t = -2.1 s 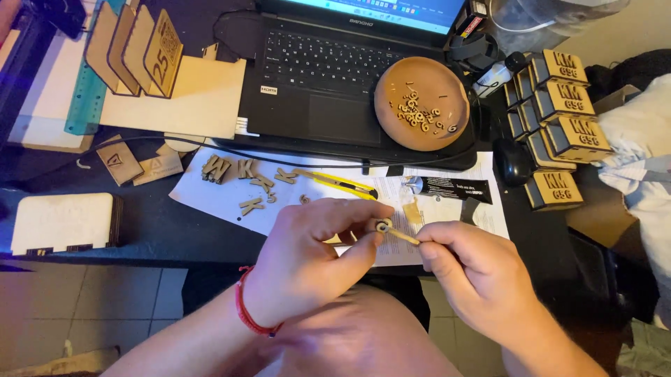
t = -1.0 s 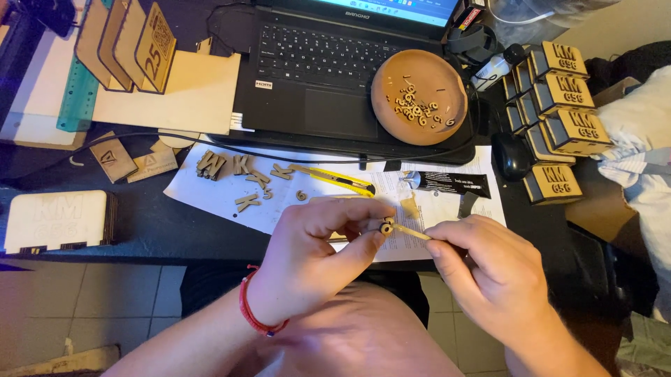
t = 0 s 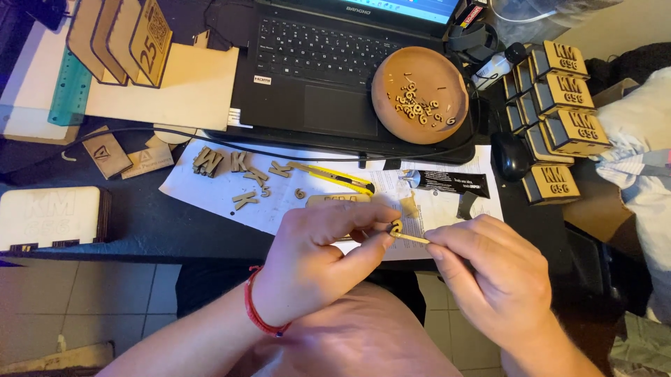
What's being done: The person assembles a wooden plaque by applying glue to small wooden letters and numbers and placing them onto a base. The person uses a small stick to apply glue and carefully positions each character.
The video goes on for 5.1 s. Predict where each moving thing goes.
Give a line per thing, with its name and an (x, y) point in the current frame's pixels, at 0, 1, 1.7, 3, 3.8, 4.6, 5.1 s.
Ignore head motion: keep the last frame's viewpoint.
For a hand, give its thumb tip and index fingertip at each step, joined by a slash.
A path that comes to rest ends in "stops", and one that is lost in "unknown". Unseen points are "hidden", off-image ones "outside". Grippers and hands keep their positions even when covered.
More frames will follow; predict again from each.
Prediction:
thin wooden glue stick: (412, 239) (416, 242) (417, 246) (417, 241) (417, 241) (413, 253) (424, 238)
small wooden number 6: (395, 227) (397, 229) (398, 230) (394, 233) (392, 233) (396, 238) (395, 241)
right hand: (433, 247)/(431, 243) (436, 254)/(430, 249) (443, 257)/(435, 250) (435, 250)/(428, 248) (440, 253)/(434, 249) (437, 262)/(429, 261) (448, 246)/(439, 245)

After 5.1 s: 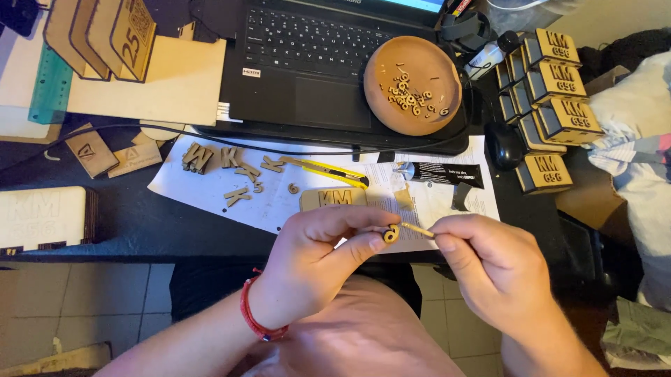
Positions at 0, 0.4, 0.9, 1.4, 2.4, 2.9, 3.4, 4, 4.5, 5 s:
thin wooden glue stick: (419, 230) (421, 222) (448, 208) (398, 229) (344, 247) (340, 247) (345, 238) (350, 241) (348, 245) (347, 250)
small wooden number 6: (390, 235) (386, 229) (360, 217) (340, 217) (334, 216) (333, 206) stops
left hand: (381, 239)/(393, 221) (378, 236)/(390, 217) (352, 222)/(361, 206) (336, 225)/(346, 211) (329, 219)/(333, 213) (323, 219)/(329, 206) (322, 219)/(328, 203) (329, 227)/(336, 210) (322, 223)/(331, 207) (333, 230)/(333, 208)
right hand: (444, 238)/(434, 237) (439, 230)/(440, 221) (461, 208)/(465, 208) (404, 232)/(405, 228) (359, 242)/(351, 240) (353, 240)/(352, 244) (362, 236)/(355, 235) (364, 234)/(360, 236) (368, 242)/(376, 257) (353, 241)/(361, 241)

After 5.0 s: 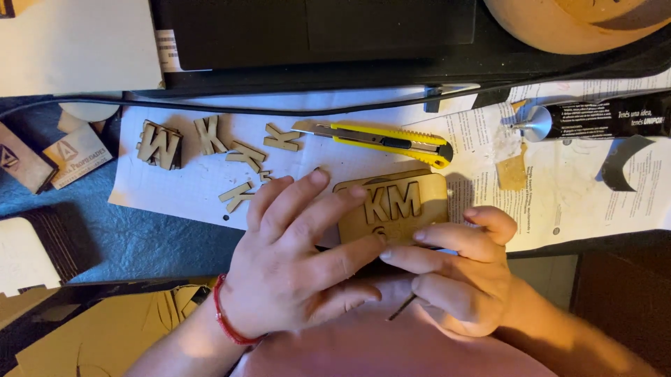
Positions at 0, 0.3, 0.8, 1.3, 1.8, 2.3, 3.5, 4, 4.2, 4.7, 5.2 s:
thin wooden glue stick: (403, 307) (395, 299) (394, 294) (398, 293) (402, 293) (404, 291) (549, 237) (504, 298) (486, 366) (498, 372) outside
small wooden number 5: (265, 176) (265, 176) (265, 176) (265, 176) (265, 176) (265, 176) (265, 176) (318, 217) (383, 273) (443, 322) (473, 351)
left hand: (380, 298)/(381, 243) (386, 298)/(383, 236) (391, 287)/(380, 232) (378, 293)/(384, 235) (381, 294)/(377, 239) (385, 292)/(378, 240) (223, 198)/(240, 164) (318, 242)/(321, 223) (388, 328)/(385, 276) outside/(454, 339) outside
right hand: (413, 295)/(427, 286) (409, 283)/(424, 282) (411, 279)/(422, 279) (391, 288)/(424, 281) (423, 273)/(425, 276) (422, 271)/(427, 275) (559, 243)/(566, 237) (522, 300)/(526, 302) outside/(512, 357) outside/(531, 367) outside

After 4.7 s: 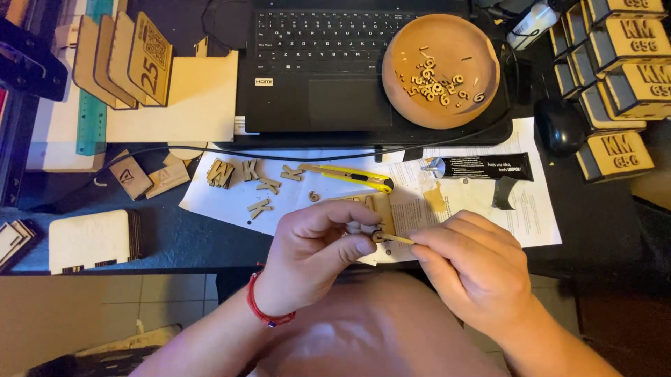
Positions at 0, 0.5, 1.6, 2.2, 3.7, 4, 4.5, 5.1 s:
thin wooden glue stick: (398, 239) (411, 245) (418, 249) (426, 244) (502, 209) (432, 235) (382, 255) (379, 258)
small wooden number 5: (377, 235) (390, 241) (395, 250) (392, 245) (314, 231) (361, 234) (366, 229) (364, 227)
left hand: (371, 245)/(374, 220) (385, 253)/(384, 232) (390, 263)/(388, 238) (385, 260)/(388, 231) (313, 235)/(312, 224) (360, 237)/(367, 225) (359, 231)/(352, 238) (362, 235)/(364, 215)
right hand: (418, 243)/(414, 236) (426, 246)/(431, 244) (430, 250)/(435, 243) (443, 246)/(451, 240) (501, 217)/(509, 215) (438, 242)/(445, 237) (393, 255)/(392, 246) (390, 256)/(393, 253)

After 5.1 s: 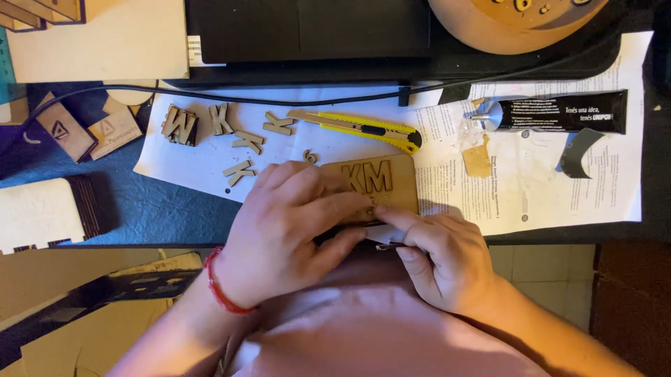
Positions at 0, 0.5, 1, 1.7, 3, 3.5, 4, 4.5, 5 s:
thin wooden glue stick: (389, 246) (393, 255) (384, 251) (384, 244) (423, 266) (398, 252) (399, 263) (394, 256) (411, 256)
small wooden number 5: (370, 212) (372, 201) (371, 195) hidden (371, 186) stops
left hand: (366, 229)/(371, 201) (363, 240)/(373, 195) (363, 231)/(369, 195) (366, 228)/(371, 193) (360, 223)/(360, 191) (365, 216)/(370, 195) (367, 222)/(371, 195) (372, 221)/(372, 194) (356, 220)/(352, 188)
right hand: (404, 247)/(407, 240) (406, 252)/(417, 256) (401, 253)/(404, 241) (400, 246)/(404, 236) (389, 257)/(435, 257) (389, 244)/(386, 217) (380, 241)/(401, 244) (402, 242)/(410, 248) (416, 243)/(431, 248)

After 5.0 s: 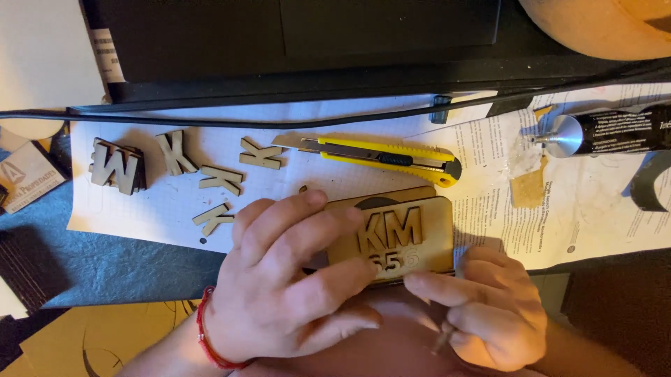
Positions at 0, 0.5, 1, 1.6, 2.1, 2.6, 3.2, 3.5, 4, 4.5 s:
thin wooden glue stick: (441, 339) (420, 330) (493, 302) (598, 262) (618, 258) (555, 190) (534, 161) (518, 157) outside outside
small wooden number 6: (304, 191) (304, 191) (304, 191) (309, 208) (292, 199) (284, 217) (274, 240) (270, 250) (297, 263) outside
left hand: (376, 323)/(367, 267) (392, 325)/(395, 266) (385, 343)/(395, 274) (314, 220)/(306, 208) (286, 223)/(292, 193) (280, 236)/(283, 217) (267, 254)/(269, 239) (265, 267)/(263, 250) (291, 295)/(288, 270) outside
right hand: (451, 331)/(465, 320) (432, 320)/(449, 315) (436, 322)/(450, 317) (605, 274)/(607, 265) (628, 288)/(624, 272) (577, 218)/(575, 202) (548, 189)/(546, 169) (540, 189)/(529, 172) outside/(652, 247) outside

